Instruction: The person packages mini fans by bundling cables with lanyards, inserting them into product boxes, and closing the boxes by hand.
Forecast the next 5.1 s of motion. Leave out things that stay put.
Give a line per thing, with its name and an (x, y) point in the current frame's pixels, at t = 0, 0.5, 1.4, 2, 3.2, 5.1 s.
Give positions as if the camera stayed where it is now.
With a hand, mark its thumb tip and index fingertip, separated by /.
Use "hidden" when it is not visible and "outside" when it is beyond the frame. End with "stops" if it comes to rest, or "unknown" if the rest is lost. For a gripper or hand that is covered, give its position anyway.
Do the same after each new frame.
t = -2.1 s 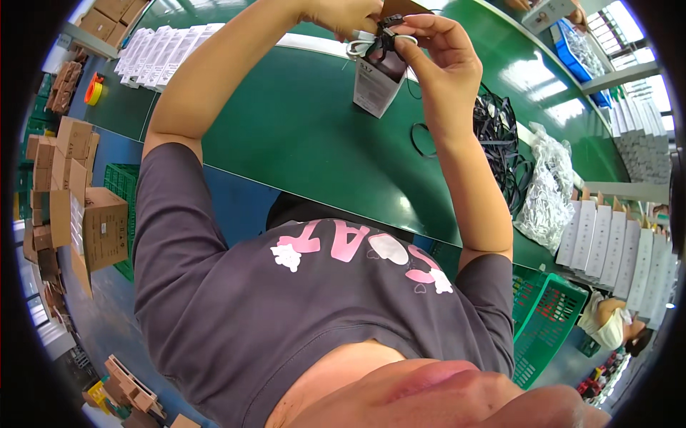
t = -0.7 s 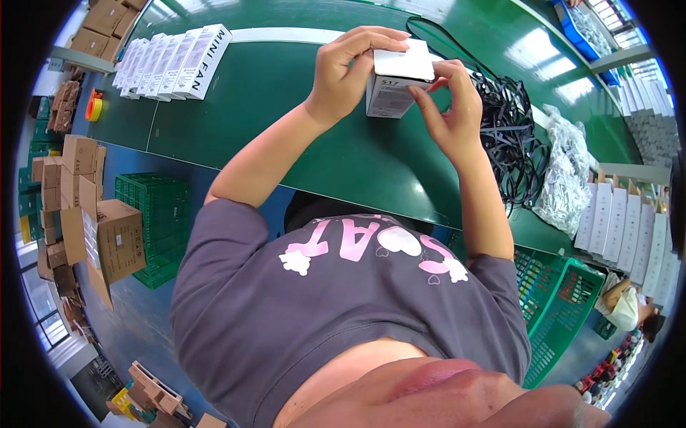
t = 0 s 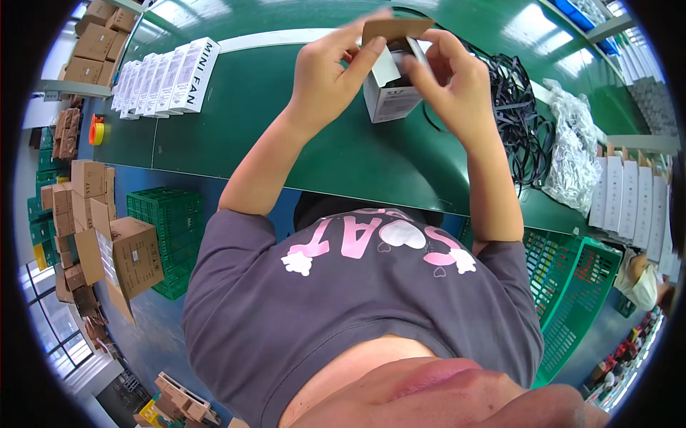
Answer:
white mini fan box: (393, 81) (404, 56) (398, 83) (403, 85) (372, 80) (220, 59)
left hand: (385, 47)/(380, 23) (413, 100)/(414, 87) (397, 95)/(401, 57) (394, 108)/(406, 58) (389, 118)/(328, 69) outside
right hand: (412, 62)/(420, 37) (433, 50)/(420, 37) (431, 77)/(413, 43) (428, 85)/(427, 52) (392, 116)/(402, 96) unknown

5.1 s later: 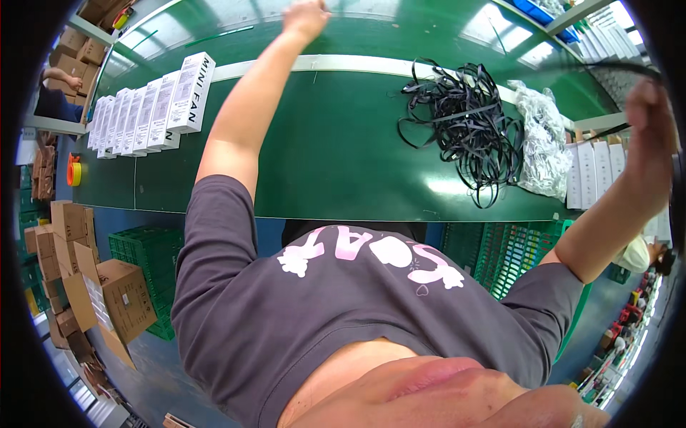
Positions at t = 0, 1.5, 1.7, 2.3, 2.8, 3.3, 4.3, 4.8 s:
black lanyard: (620, 68) (358, 156) (362, 145) (386, 114) (392, 150) (395, 150) (386, 93) (355, 127)
coiled white cable: hidden (551, 114) (526, 92) (405, 97) (399, 148) (389, 156) (383, 88) (350, 127)
left hand: (327, 16)/(316, 5) (360, 107)/(355, 117) (369, 111)/(378, 109) (390, 119)/(392, 107) (391, 145)/(382, 143) (384, 137)/(374, 145) (391, 140)/(383, 149) (419, 195)/(412, 189)
right hand: (649, 96)/(641, 69) (550, 111)/(549, 112) (532, 91)/(522, 90) (407, 108)/(405, 96) (406, 148)/(398, 141) (402, 153)/(395, 144) (387, 94)/(388, 88) (363, 127)/(360, 119)

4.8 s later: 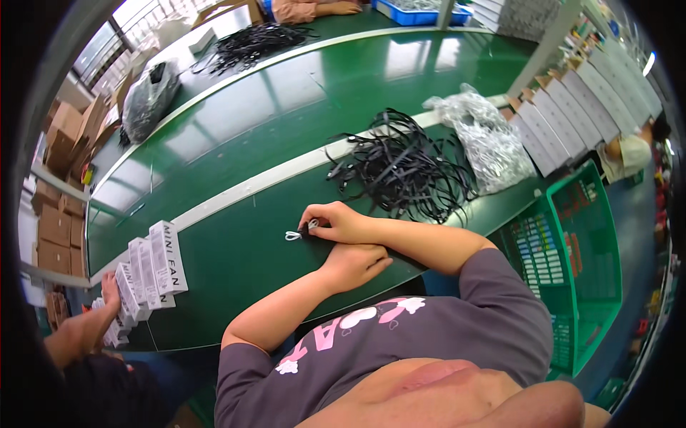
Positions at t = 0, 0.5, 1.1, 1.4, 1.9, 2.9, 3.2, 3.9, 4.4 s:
black lanyard: (304, 230) (311, 212) (323, 199) stops
coiled white cable: (300, 232) (304, 212) (316, 201) stops
left hand: (387, 260)/(379, 259) (390, 263)/(380, 260) (396, 260)/(384, 258) (396, 260)/(389, 257) stops
right hand: (311, 227)/(305, 221) (318, 213)/(312, 205) (325, 201)/(322, 196) stops

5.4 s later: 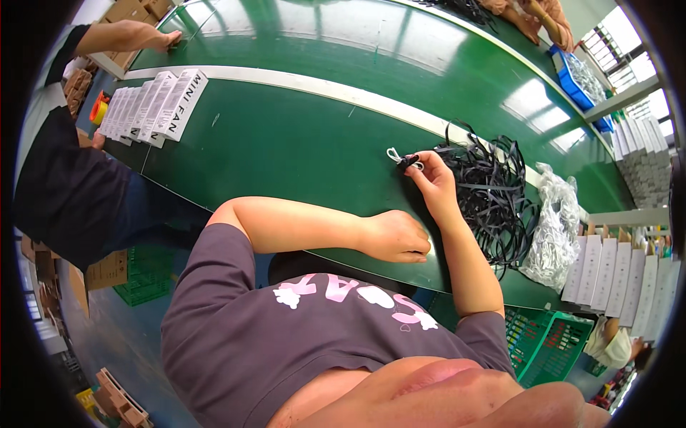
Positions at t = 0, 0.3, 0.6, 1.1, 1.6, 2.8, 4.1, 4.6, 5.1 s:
black lanyard: (407, 163) (407, 163) (408, 162) (410, 163) (411, 164) (397, 163) stops
coiled white cable: (401, 159) (400, 159) (401, 158) (403, 158) (404, 159) (391, 160) stops
left hand: (421, 261)/(413, 250) (422, 260)/(415, 251) (423, 261)/(415, 251) (423, 261)/(417, 252) (424, 262)/(416, 252) outside (265, 340)/(264, 351) (231, 385)/(225, 412) unknown
right hand: (409, 167)/(409, 160) (408, 168)/(409, 159) (408, 168)/(408, 159) (410, 168)/(411, 160) (410, 169)/(411, 159) (398, 168)/(401, 160) (394, 173)/(393, 162) stops

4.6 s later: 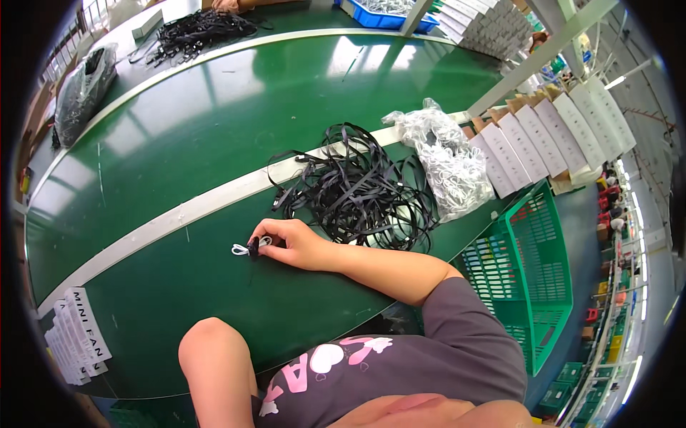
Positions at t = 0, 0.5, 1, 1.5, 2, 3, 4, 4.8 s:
black lanyard: (254, 248) (252, 246) (245, 248) (259, 240) (266, 233) (268, 230) (264, 240) (265, 236)
coiled white cable: (247, 249) (246, 247) (239, 251) (251, 243) (256, 235) (259, 231) (256, 242) (256, 238)
right hand: (260, 252)/(253, 242) (256, 249)/(251, 240) (260, 248)/(257, 237) (266, 243)/(259, 238) (271, 235)/(262, 229) (272, 233)/(265, 226) (269, 238)/(262, 232) (269, 236)/(261, 231)

